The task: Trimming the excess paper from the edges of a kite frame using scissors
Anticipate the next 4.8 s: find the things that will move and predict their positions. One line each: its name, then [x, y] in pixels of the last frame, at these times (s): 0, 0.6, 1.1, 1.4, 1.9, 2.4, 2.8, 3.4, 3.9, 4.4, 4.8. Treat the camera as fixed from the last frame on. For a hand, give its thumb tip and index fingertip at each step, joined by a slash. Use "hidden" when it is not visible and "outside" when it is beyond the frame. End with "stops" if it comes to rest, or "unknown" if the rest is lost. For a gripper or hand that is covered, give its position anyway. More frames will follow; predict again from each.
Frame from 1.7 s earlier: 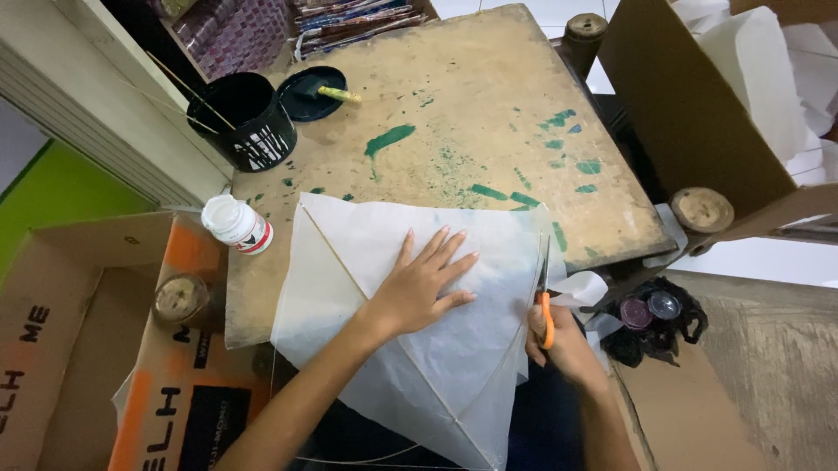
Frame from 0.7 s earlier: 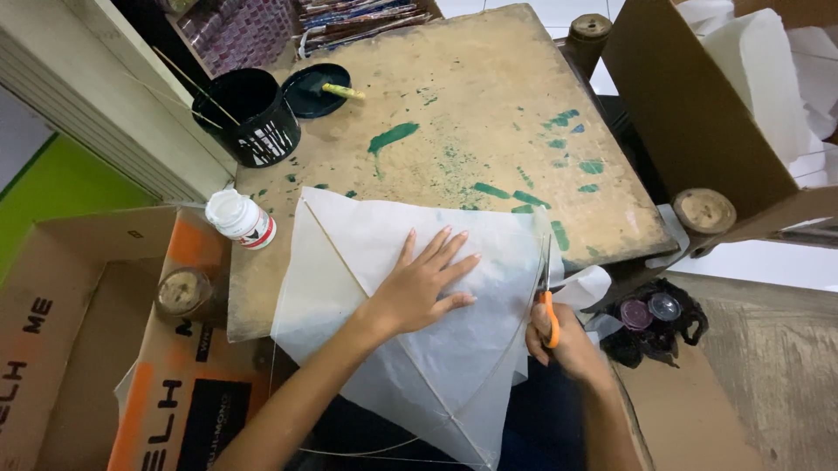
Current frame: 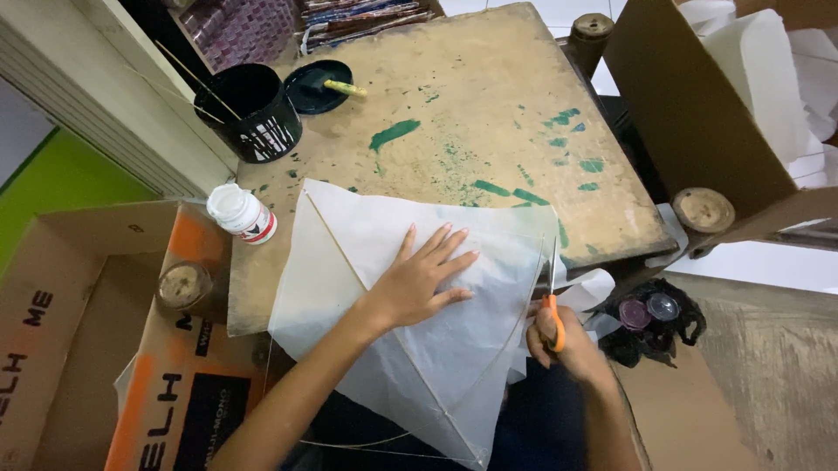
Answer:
orange-handled scissors: [551, 296] [550, 289] [548, 286] [547, 288] [546, 286] [544, 286] [547, 285] [548, 290] [556, 289] [579, 288] [566, 298]
left hand: [474, 294]/[479, 254] [471, 293]/[478, 253] [471, 292]/[478, 253] [470, 292]/[477, 254] [471, 292]/[477, 251] [472, 291]/[477, 252] [471, 292]/[478, 252] [477, 282]/[478, 246] [482, 278]/[479, 241] stops
right hand: [539, 299]/[544, 345] [543, 289]/[542, 339] [544, 287]/[536, 337] [539, 289]/[539, 344] [529, 295]/[539, 336] [532, 294]/[539, 332] [536, 291]/[531, 333] [539, 291]/[534, 349] [555, 294]/[525, 318] [576, 293]/[536, 312] [558, 306]/[535, 326]

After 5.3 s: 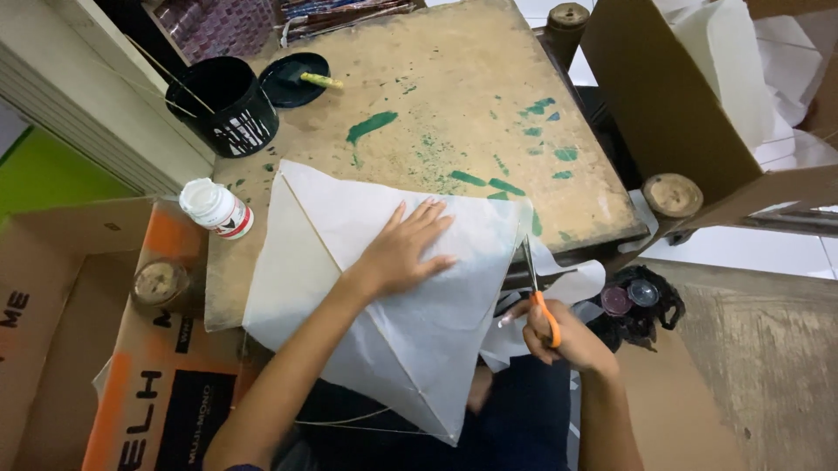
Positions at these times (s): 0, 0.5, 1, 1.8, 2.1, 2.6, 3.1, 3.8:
orange-handled scissors: [537, 292] [527, 281] [533, 279] [532, 260] stops
white paper kite with bamboo frame: [375, 292] [371, 292] [374, 278] [375, 279] [376, 280] [379, 283] [375, 275] [374, 273]
left hand: [457, 260]/[453, 218] [458, 255]/[457, 220] [477, 266]/[471, 218] [479, 274]/[476, 223] [480, 274]/[477, 224] [482, 277]/[479, 227] stops
right hand: [537, 303]/[512, 323] [527, 285]/[499, 314] [534, 285]/[504, 311] [535, 263]/[506, 292] [522, 268]/[509, 298] [523, 271]/[512, 302] [522, 282]/[517, 306] [528, 274]/[509, 297]

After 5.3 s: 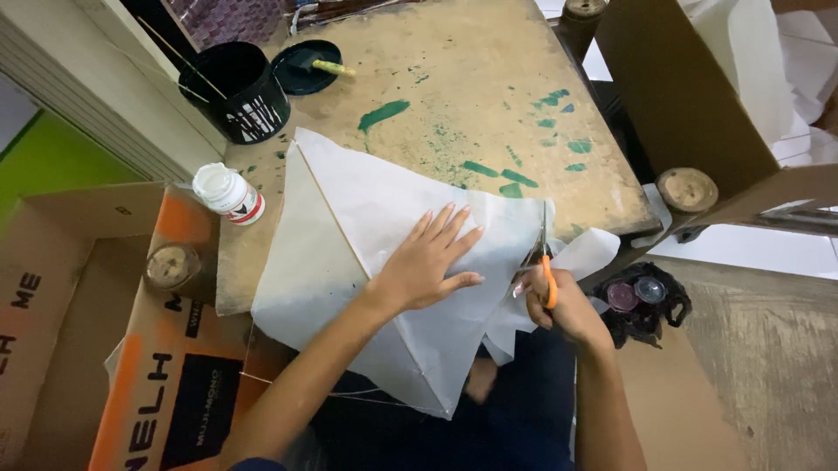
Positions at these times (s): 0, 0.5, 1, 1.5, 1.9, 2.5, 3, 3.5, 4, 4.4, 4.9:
orange-handled scissors: [545, 255] [544, 255] [545, 255] [573, 242] [573, 156] [575, 121] [550, 94] [505, 94] [493, 86] [506, 83] [527, 79]
white paper kite with bamboo frame: [381, 270] [379, 270] [378, 269] [388, 271] [413, 249] [411, 247] [415, 243] [429, 224] [431, 197] [433, 193] [435, 180]
left hand: [486, 278]/[482, 230] [484, 283]/[481, 233] [484, 282]/[482, 234] [488, 252]/[481, 212] [499, 196]/[487, 166] [501, 166]/[485, 137] [387, 177]/[370, 149] [406, 138]/[395, 115] [418, 135]/[394, 112] [439, 155]/[417, 125] [439, 143]/[432, 110]
right hand: [534, 263]/[526, 297] [531, 267]/[528, 299] [530, 268]/[530, 301] [570, 246]/[541, 272] [582, 149]/[527, 177] [612, 99]/[521, 100] [565, 73]/[503, 88] [484, 96]/[461, 107] [465, 95]/[456, 102] [477, 93]/[468, 97] [497, 89]/[484, 94]

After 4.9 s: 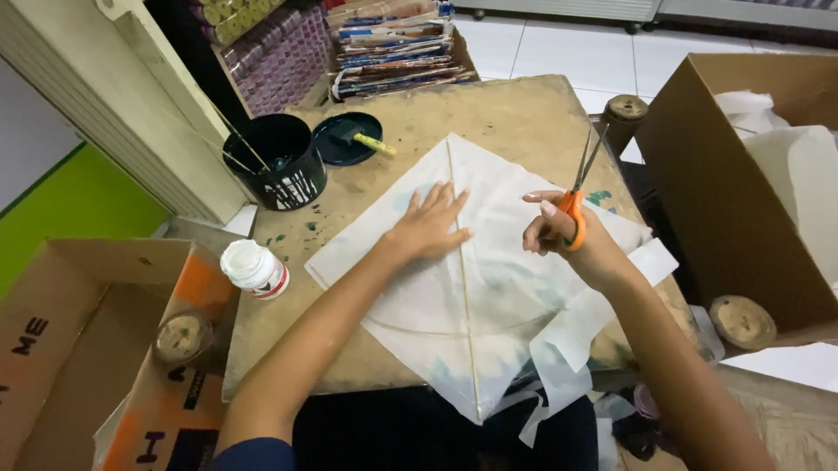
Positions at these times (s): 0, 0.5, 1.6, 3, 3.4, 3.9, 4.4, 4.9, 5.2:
orange-handled scissors: [575, 192] [571, 198] [572, 216] [571, 237] [575, 263] [593, 277] [604, 274] [607, 281] [607, 297]
white paper kite with bamboo frame: [462, 266] [466, 268] [485, 259] [469, 262] [471, 263] [472, 266] [463, 257] [472, 273] [474, 280]
left hand: [471, 231]/[465, 193] [496, 256]/[472, 216] [515, 250]/[503, 209] [482, 241]/[470, 208] [488, 247]/[472, 214] [497, 258]/[483, 223] [482, 244]/[472, 214] [492, 262]/[479, 228] [497, 268]/[484, 232]
right hand: [543, 201]/[526, 197] [540, 208]/[521, 205] [543, 230]/[522, 217] [546, 256]/[527, 243] [561, 288]/[537, 276] [580, 305]/[549, 289] [585, 299]/[556, 284] [592, 308]/[562, 295] [595, 328]/[560, 303]

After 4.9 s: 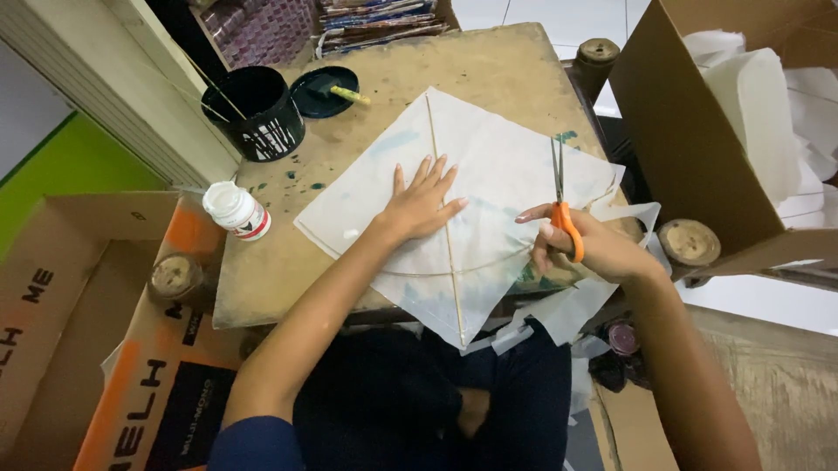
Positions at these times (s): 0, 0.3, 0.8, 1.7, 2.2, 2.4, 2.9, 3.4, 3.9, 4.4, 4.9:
orange-handled scissors: [560, 203] [560, 219] [555, 216] [545, 235] [550, 246] [554, 248] [571, 244] [545, 200] [532, 157] [511, 159] [509, 162]
white paper kite with bamboo frame: [445, 212] [447, 218] [440, 213] [426, 223] [436, 222] [436, 223] [439, 225] [425, 193] [442, 194] [431, 176] [429, 178]
left hand: [462, 199]/[453, 170] [466, 204]/[457, 174] [458, 198]/[448, 169] [447, 212]/[438, 181] [471, 232]/[463, 194] [483, 273]/[478, 227] [475, 291]/[478, 250] [451, 242]/[458, 216] [465, 232]/[450, 196] [442, 205]/[448, 175] [442, 211]/[447, 184]
right hand: [543, 225]/[523, 222] [547, 244]/[520, 230] [541, 240]/[516, 225] [534, 258]/[506, 249] [532, 265]/[505, 255] [539, 259]/[506, 251] [548, 253]/[516, 238] [514, 215]/[503, 220] [503, 165]/[488, 172] [486, 170]/[473, 176] [484, 173]/[470, 178]

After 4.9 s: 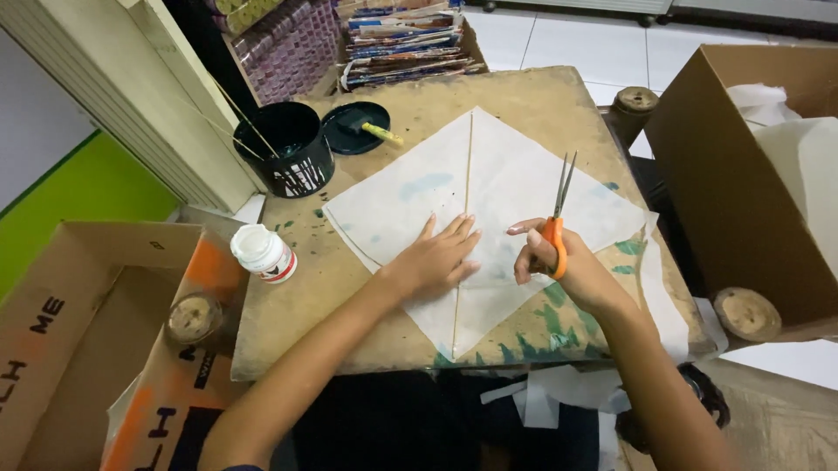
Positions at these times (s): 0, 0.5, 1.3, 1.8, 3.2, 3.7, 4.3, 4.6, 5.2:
orange-handled scissors: [557, 218] [573, 208] [576, 227] [598, 249] [612, 242] [609, 252] [629, 256] [643, 265] [615, 263]
white paper kite with bamboo frame: [465, 225] [466, 223] [448, 226] [446, 235] [440, 229] [450, 231] [449, 227] [466, 235] [470, 223]
left hand: [479, 262]/[482, 232] [474, 265]/[463, 229] [423, 264]/[437, 233] [472, 314]/[471, 292] [426, 270]/[436, 241] [490, 296]/[488, 256] [473, 294]/[470, 252] [474, 302]/[479, 260] [483, 288]/[485, 237]
right hand: [531, 230]/[511, 230] [550, 217]/[526, 214] [553, 238]/[530, 232] [572, 260]/[546, 253] [576, 257]/[564, 251] [576, 270]/[558, 258] [597, 272]/[575, 255] [616, 277]/[586, 256] [588, 276]/[566, 263]

